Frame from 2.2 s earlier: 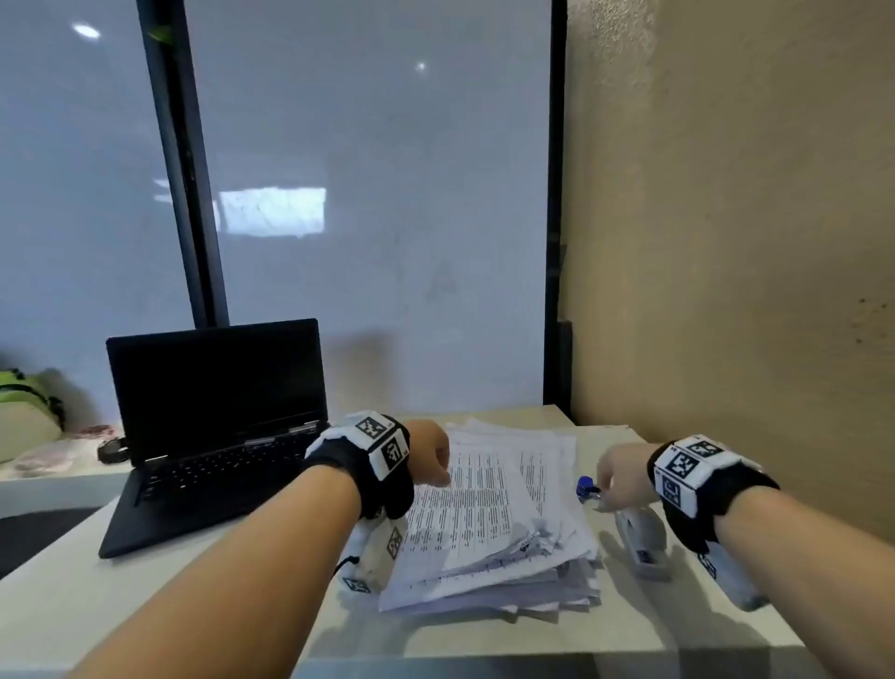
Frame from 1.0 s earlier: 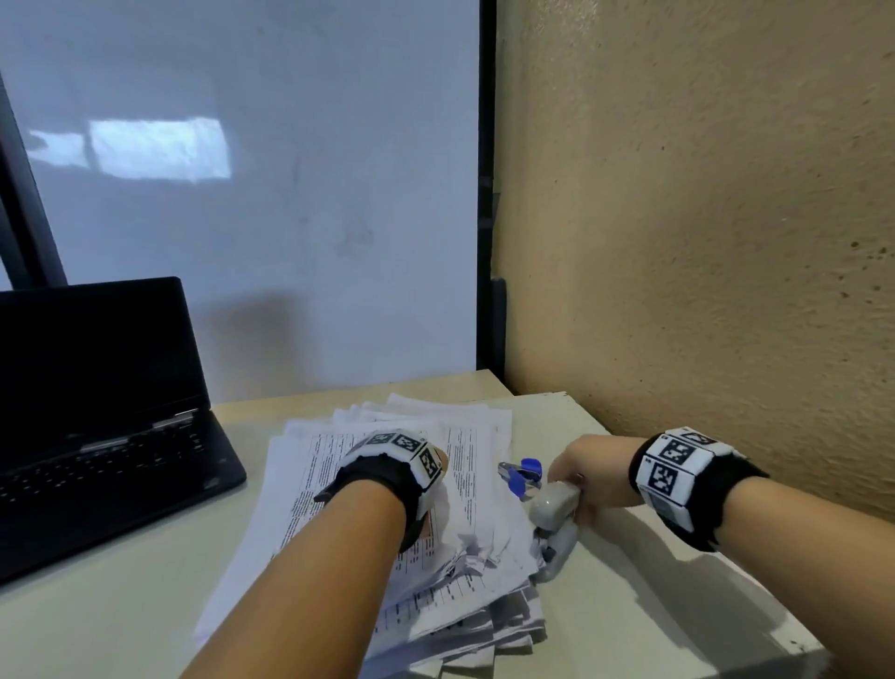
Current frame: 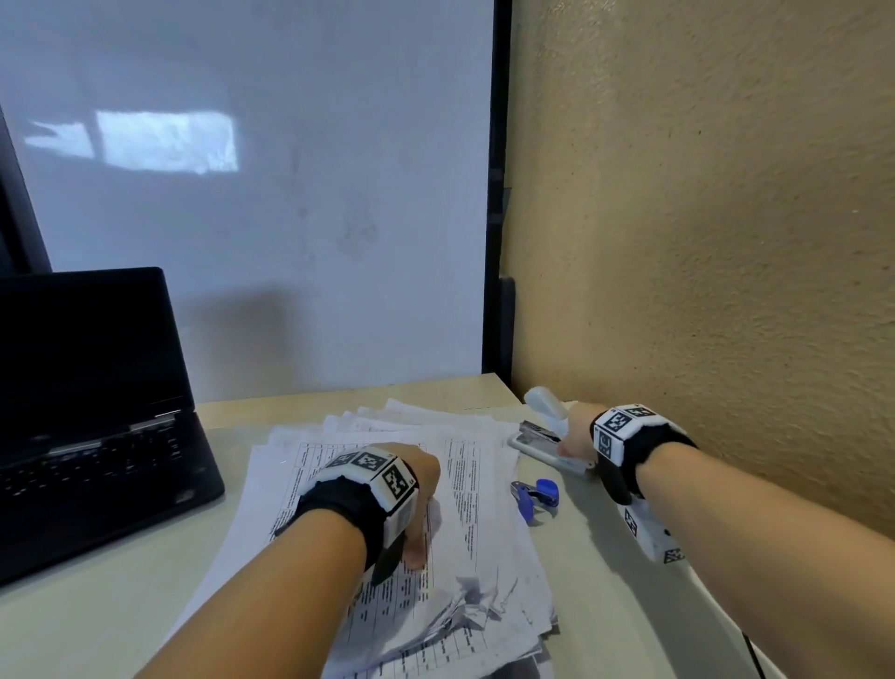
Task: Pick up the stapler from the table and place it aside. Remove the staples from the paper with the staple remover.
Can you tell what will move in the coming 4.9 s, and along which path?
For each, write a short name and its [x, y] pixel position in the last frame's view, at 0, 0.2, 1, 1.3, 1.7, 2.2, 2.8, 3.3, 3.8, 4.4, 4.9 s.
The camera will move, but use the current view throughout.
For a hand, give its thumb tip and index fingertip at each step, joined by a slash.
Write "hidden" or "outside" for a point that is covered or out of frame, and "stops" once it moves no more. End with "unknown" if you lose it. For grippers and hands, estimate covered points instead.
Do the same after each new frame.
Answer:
white stapler: [547, 435] [533, 468] stops
blue staple remover: [534, 497] [534, 497] [506, 436] [457, 507] [460, 504] [480, 525] [458, 556] [403, 371] [344, 292] [388, 309] [398, 310]
set of printed sheets: [406, 539] [406, 539] [406, 539] [406, 539] [362, 534] [365, 524] [285, 507] [296, 491] [329, 486] [355, 483] [367, 483]
left hand: [414, 566]/[407, 517] [415, 565]/[403, 517] [422, 557]/[414, 517] [381, 523]/[382, 502] [288, 480]/[246, 451] [277, 453]/[298, 421] [180, 423]/[196, 425] [234, 385]/[249, 387] [311, 327]/[350, 326] [321, 362]/[370, 335] [338, 357]/[385, 323]
right hand: [557, 447]/[571, 431] [546, 430]/[565, 426] [509, 455]/[494, 415] [450, 513]/[449, 490] [453, 516]/[449, 480] [476, 538]/[473, 511] [453, 568]/[481, 561] [384, 393]/[413, 384] [362, 293]/[357, 287] [392, 305]/[392, 293] [401, 311]/[401, 295]

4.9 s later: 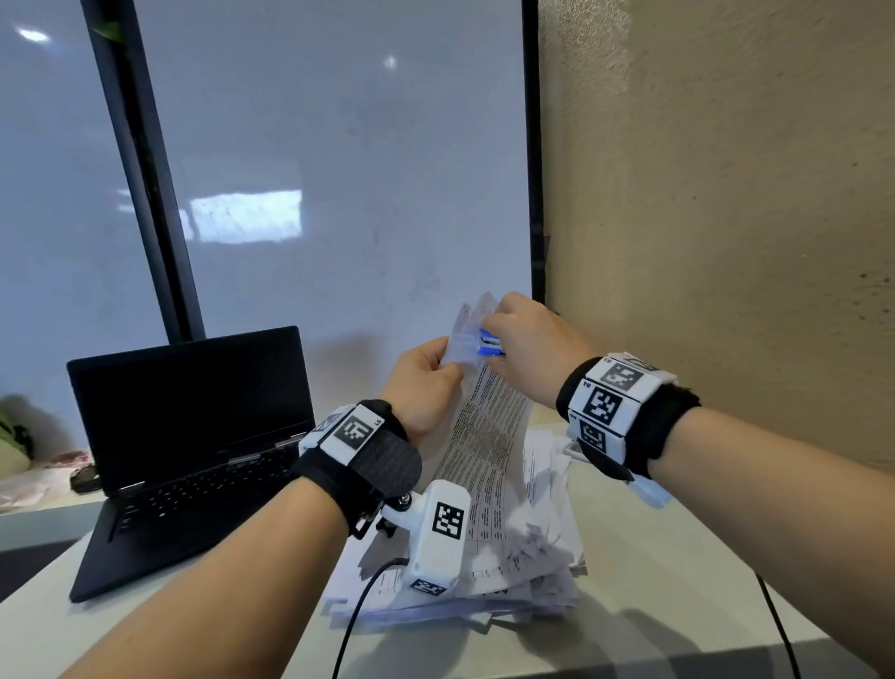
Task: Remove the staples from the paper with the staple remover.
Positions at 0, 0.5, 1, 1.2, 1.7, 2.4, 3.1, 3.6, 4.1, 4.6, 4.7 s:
blue staple remover: [489, 343] [519, 345] [490, 372] [486, 375] [480, 379] [480, 384] [493, 380] [514, 368] [497, 363] [499, 365] [493, 369]
set of printed sheets: [484, 441] [462, 435] [472, 454] [472, 456] [466, 459] [473, 468] [477, 467] [478, 459] stops
left hand: [456, 373]/[483, 351] [428, 377]/[454, 358] [474, 368]/[483, 367] [472, 365]/[481, 374] [467, 380]/[476, 366] [487, 404]/[490, 369] [498, 415]/[492, 358] [468, 378]/[460, 339] [466, 377]/[485, 373] [478, 382]/[490, 382] [476, 378]/[485, 389]
right hand: [492, 344]/[489, 334] [508, 349]/[523, 356] [477, 401]/[497, 359] [486, 399]/[491, 361] [497, 371]/[490, 376] [494, 388]/[486, 384] [493, 404]/[483, 370] [494, 384]/[517, 384] [492, 362]/[498, 347] [497, 376]/[507, 358] [488, 380]/[501, 365]

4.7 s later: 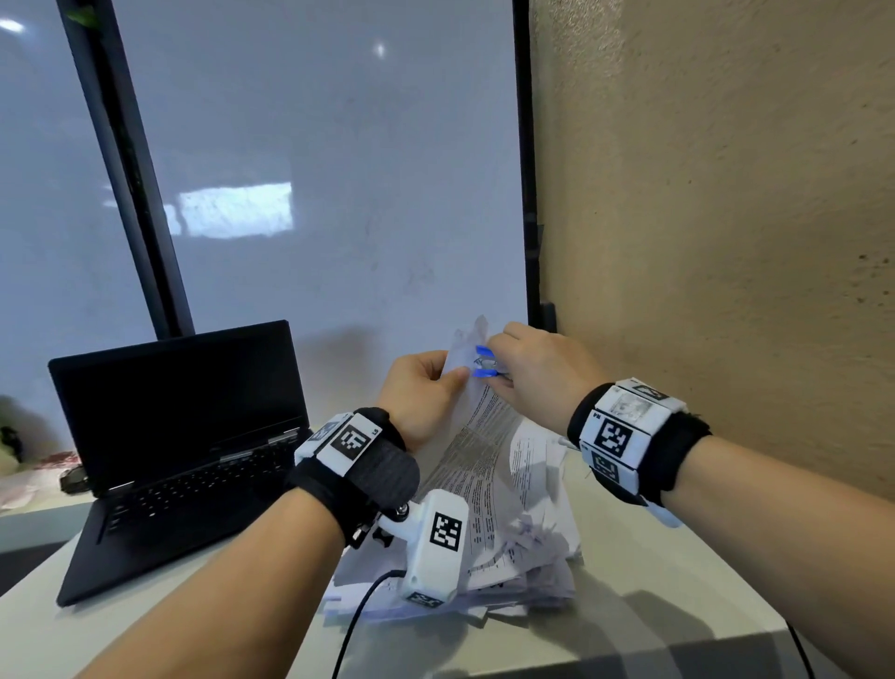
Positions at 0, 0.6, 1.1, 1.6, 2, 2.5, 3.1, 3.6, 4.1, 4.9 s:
blue staple remover: [485, 361] [480, 366] [494, 365] [498, 363] [490, 359] [490, 364] [485, 369] [484, 371] [484, 366] [623, 493]
left hand: [468, 371]/[477, 382] [457, 376]/[472, 390] [464, 378]/[481, 387] [474, 372]/[492, 379] [467, 368]/[487, 372] [466, 377]/[488, 380] [474, 368]/[490, 380] [467, 378]/[488, 380] [451, 368]/[465, 384] [459, 376]/[454, 401]
right hand: [480, 372]/[494, 356] [491, 366]/[486, 352] [490, 366]/[499, 351] [494, 373]/[501, 349] [492, 364]/[494, 339] [500, 361]/[493, 344] [493, 366]/[490, 347] [491, 368]/[485, 353] [474, 373]/[494, 379] [613, 483]/[641, 490]

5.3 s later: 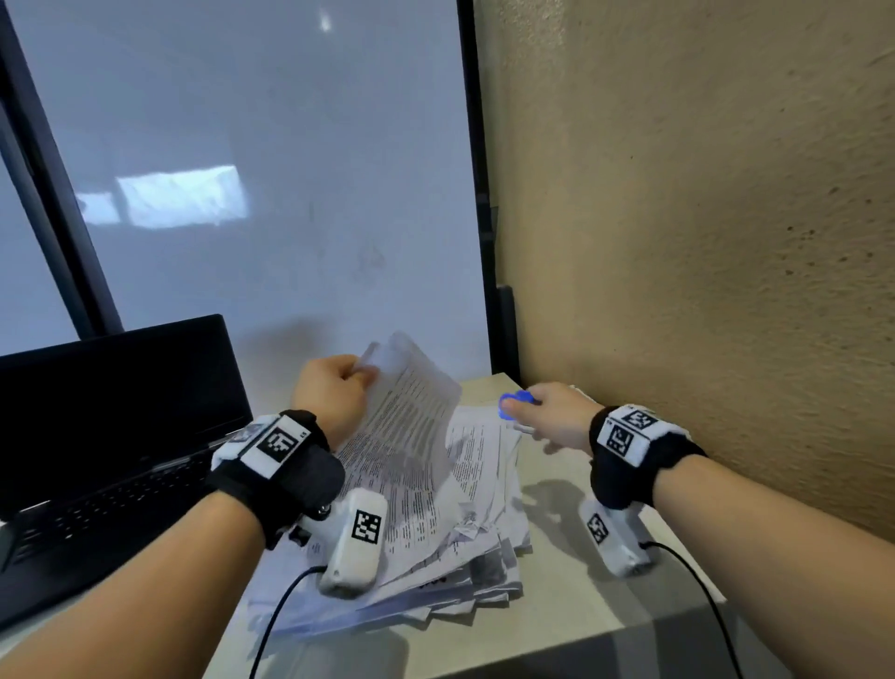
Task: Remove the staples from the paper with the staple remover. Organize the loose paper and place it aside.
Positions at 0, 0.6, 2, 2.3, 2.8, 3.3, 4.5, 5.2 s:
blue staple remover: [515, 405] [403, 368] [402, 492] [404, 497] [411, 506] [416, 494] [429, 461] [416, 390]
set of printed sheets: [401, 445] [346, 395] [113, 570] [135, 545] [133, 555] stops
printed sheets marked ADMIN: hidden [381, 493] [381, 493] [381, 493] [381, 493] [381, 493] [381, 462] [319, 462]
left hand: [369, 367]/[358, 396] [277, 325]/[237, 307] [243, 534]/[235, 529] [228, 549]/[190, 510] [365, 491]/[344, 491] [367, 464]/[340, 445] [347, 435]/[340, 439] [353, 397]/[356, 406]
right hand: [500, 403]/[517, 422] [387, 372]/[401, 390] [386, 492]/[422, 488] [389, 502]/[423, 496] [396, 516]/[427, 501] [405, 498]/[424, 500] [420, 468]/[438, 464] [399, 405]/[427, 403]

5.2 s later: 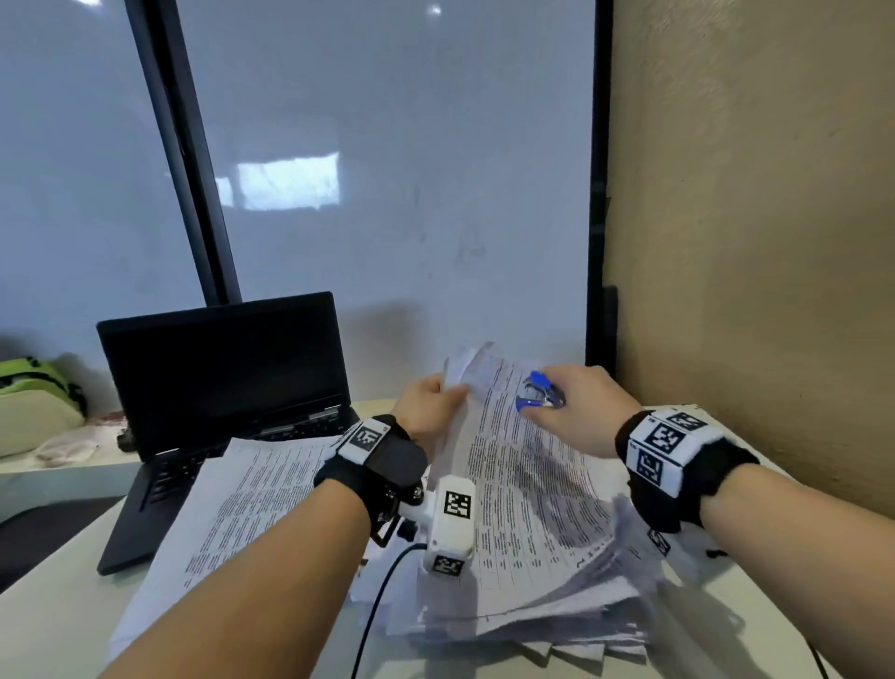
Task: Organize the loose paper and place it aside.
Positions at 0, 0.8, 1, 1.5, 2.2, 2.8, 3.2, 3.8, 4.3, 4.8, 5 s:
blue staple remover: [540, 392] [505, 353] [508, 343] [557, 335] [656, 429] [749, 347] outside outside [891, 395] stops
printed sheets marked ADMIN: [520, 483] [540, 503] [546, 501] [523, 497] [586, 484] [747, 381] [891, 488] [889, 468] [890, 468] outside outside
left hand: [467, 390]/[472, 401] [485, 376]/[509, 377] [492, 351]/[507, 370] [449, 379]/[463, 382] [469, 356]/[478, 367] [594, 325]/[564, 303] [672, 374]/[649, 357] [657, 362]/[671, 370] [744, 360]/[673, 324] [665, 304]/[684, 305] [663, 303]/[674, 308]
right hand: [519, 405]/[551, 407] [517, 350]/[516, 335] [513, 350]/[509, 312] [554, 337]/[550, 351] [645, 427]/[657, 440] [727, 351]/[721, 347] outside/[845, 385] [892, 382]/[876, 385] [871, 399]/[863, 386] [870, 383]/[855, 380] [877, 383]/[857, 379]

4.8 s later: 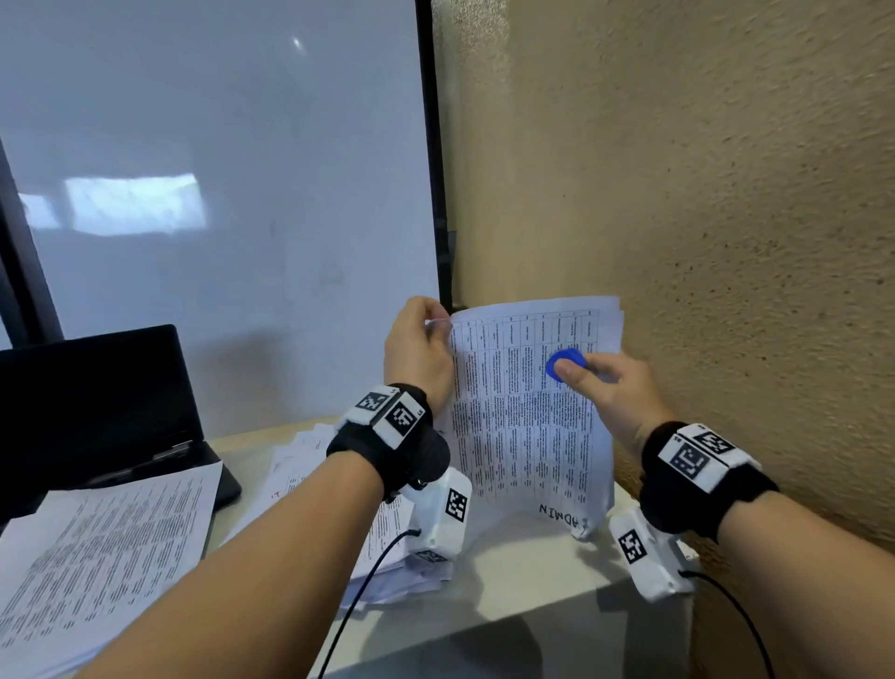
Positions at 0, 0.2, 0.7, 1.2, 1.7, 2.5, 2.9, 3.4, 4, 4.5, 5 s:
blue staple remover: [565, 365] [564, 367] [576, 364] [575, 364] [580, 363] [601, 361] [607, 361] [609, 363] [596, 388] [554, 339] [353, 341]
printed sheets marked ADMIN: [529, 412] [525, 412] [531, 411] [527, 415] [531, 414] [545, 412] [552, 412] [551, 415] [553, 413] [518, 376] [313, 390]
left hand: [436, 320]/[444, 320] [436, 320]/[438, 323] [450, 330]/[454, 334] [431, 348]/[442, 351] [460, 377]/[446, 356] [453, 351]/[434, 372] [481, 349]/[465, 359] [477, 341]/[470, 343] [465, 333]/[472, 354] [414, 334]/[438, 368] [168, 530]/[141, 545]
right hand: [556, 364]/[553, 363] [555, 364]/[553, 363] [566, 361]/[562, 361] [568, 360]/[564, 360] [573, 358]/[567, 361] [594, 360]/[608, 396] [608, 357]/[594, 362] [600, 360]/[593, 360] [587, 385]/[584, 389] [543, 335]/[548, 341] [339, 336]/[347, 347]

